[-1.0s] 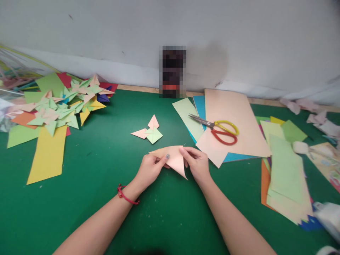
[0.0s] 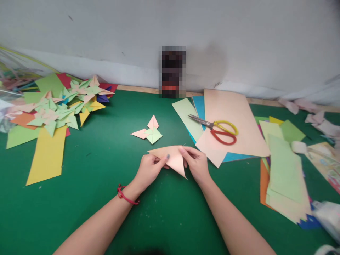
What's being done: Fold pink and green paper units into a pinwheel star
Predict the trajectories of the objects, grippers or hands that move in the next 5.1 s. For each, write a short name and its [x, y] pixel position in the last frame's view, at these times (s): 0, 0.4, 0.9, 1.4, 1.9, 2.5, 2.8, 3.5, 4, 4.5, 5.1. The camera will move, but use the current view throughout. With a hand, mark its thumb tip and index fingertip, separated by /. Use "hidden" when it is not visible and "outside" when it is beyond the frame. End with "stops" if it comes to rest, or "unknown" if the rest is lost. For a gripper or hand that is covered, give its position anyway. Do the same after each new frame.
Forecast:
left hand: [169, 157]/[169, 167] [170, 158]/[169, 169] [170, 158]/[169, 166] [165, 152]/[167, 158] [156, 147]/[163, 155] [153, 146]/[164, 146] [151, 146]/[165, 147] [150, 147]/[164, 146] [172, 157]/[173, 169] [174, 161]/[176, 170] [176, 162]/[179, 161]

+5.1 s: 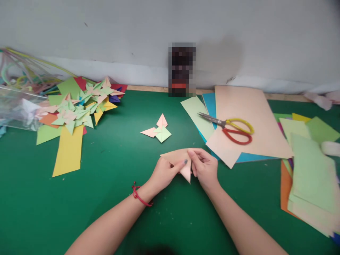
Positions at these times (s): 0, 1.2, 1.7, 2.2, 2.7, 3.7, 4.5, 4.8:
pink folded paper triangle: [181, 160] [181, 158] [182, 158] [178, 158] [179, 158] [182, 156] [184, 153] [185, 152]
left hand: [186, 160]/[189, 159] [187, 164]/[185, 168] [186, 163]/[181, 176] [186, 162]/[186, 158] [185, 161]/[186, 158] [187, 172]/[188, 170] [187, 172]/[187, 174] [187, 173]/[186, 174]
right hand: [189, 152]/[186, 152] [191, 150]/[188, 151] [191, 150]/[188, 151] [188, 152]/[185, 153] [189, 151]/[187, 151] [193, 149]/[190, 150] [196, 148]/[193, 149] [196, 148]/[193, 148]

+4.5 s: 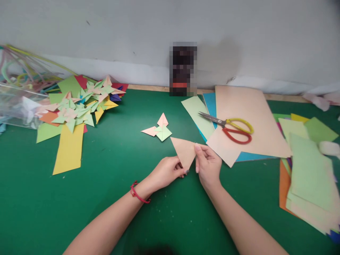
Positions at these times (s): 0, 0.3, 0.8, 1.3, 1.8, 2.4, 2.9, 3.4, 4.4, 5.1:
pink folded paper triangle: [185, 152] [185, 150] [186, 149] [186, 149] [185, 151] [184, 154] [178, 159] [180, 162] [184, 159] [183, 158]
left hand: [187, 170]/[188, 172] [188, 171]/[187, 173] [188, 169]/[186, 173] [188, 171]/[189, 176] [188, 174]/[192, 172] [189, 166]/[192, 180] [185, 159]/[186, 157] [182, 155]/[185, 161] [184, 156]/[187, 171] [188, 171]/[189, 165]
right hand: [196, 147]/[193, 147] [197, 147]/[194, 147] [198, 146]/[195, 146] [198, 146]/[194, 147] [196, 147]/[193, 147] [194, 148]/[191, 149] [188, 152]/[185, 153] [187, 153]/[185, 153] [192, 148]/[190, 148] [192, 149]/[190, 149]

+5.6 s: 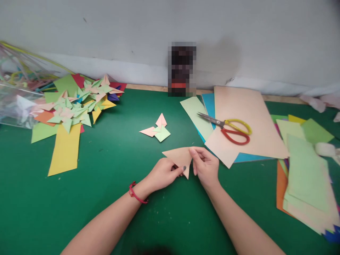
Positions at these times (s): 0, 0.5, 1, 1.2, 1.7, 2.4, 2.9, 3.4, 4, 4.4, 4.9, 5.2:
left hand: [185, 168]/[184, 172] [182, 157]/[183, 166] [176, 153]/[176, 152] [170, 149]/[175, 148] [166, 149]/[174, 144] [162, 147]/[170, 142] [164, 148]/[171, 148] [161, 150]/[171, 154] [160, 149]/[169, 154] [160, 146]/[159, 147] stops

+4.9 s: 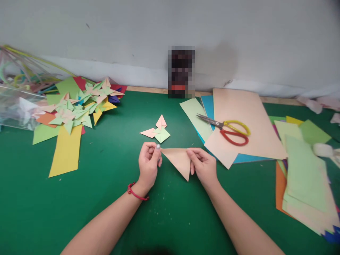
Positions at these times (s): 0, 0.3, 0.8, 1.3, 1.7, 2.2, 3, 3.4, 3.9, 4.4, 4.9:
pink folded paper triangle: [181, 159] [181, 160] [182, 160] [185, 161] [185, 160] [184, 161] [183, 160] [185, 167] [188, 150] [179, 159] [180, 164]
left hand: [160, 146]/[158, 149] [160, 146]/[158, 148] [160, 145]/[160, 148] [162, 145]/[163, 151] [162, 144]/[162, 149] [158, 143]/[162, 150] [165, 146]/[167, 155] [176, 159]/[177, 157] [165, 144]/[169, 144] [174, 154]/[177, 149] [176, 159]/[180, 147]
right hand: [188, 152]/[185, 152] [187, 151]/[185, 153] [188, 151]/[185, 153] [190, 150]/[188, 153] [190, 150]/[188, 153] [190, 150]/[188, 153] [187, 154]/[188, 161] [185, 159]/[189, 166] [193, 148]/[193, 154] [188, 153]/[186, 149] [187, 154]/[185, 157]

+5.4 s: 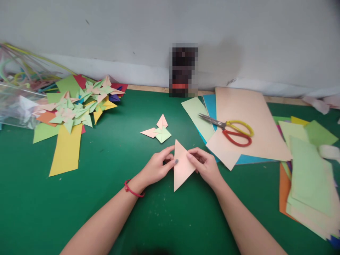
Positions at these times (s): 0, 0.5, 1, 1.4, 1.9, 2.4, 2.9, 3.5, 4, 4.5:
pink folded paper triangle: [182, 165] [179, 160] [186, 156] [190, 147] [184, 155] [182, 156] [182, 158] [183, 156] stops
left hand: [177, 160]/[180, 147] [174, 155]/[174, 145] [173, 153]/[175, 152] [167, 151]/[174, 145] [174, 159]/[181, 153] [176, 161]/[180, 159] [178, 163]/[179, 161] [180, 160]/[179, 161] [178, 158]/[179, 153] [176, 157]/[179, 154]
right hand: [187, 155]/[186, 157] [187, 155]/[187, 157] [192, 152]/[193, 155] [198, 149]/[199, 154] [191, 153]/[192, 158] [189, 155]/[195, 156] [189, 157]/[189, 160] [189, 157]/[189, 157] [187, 158]/[188, 161] [185, 156]/[188, 158]

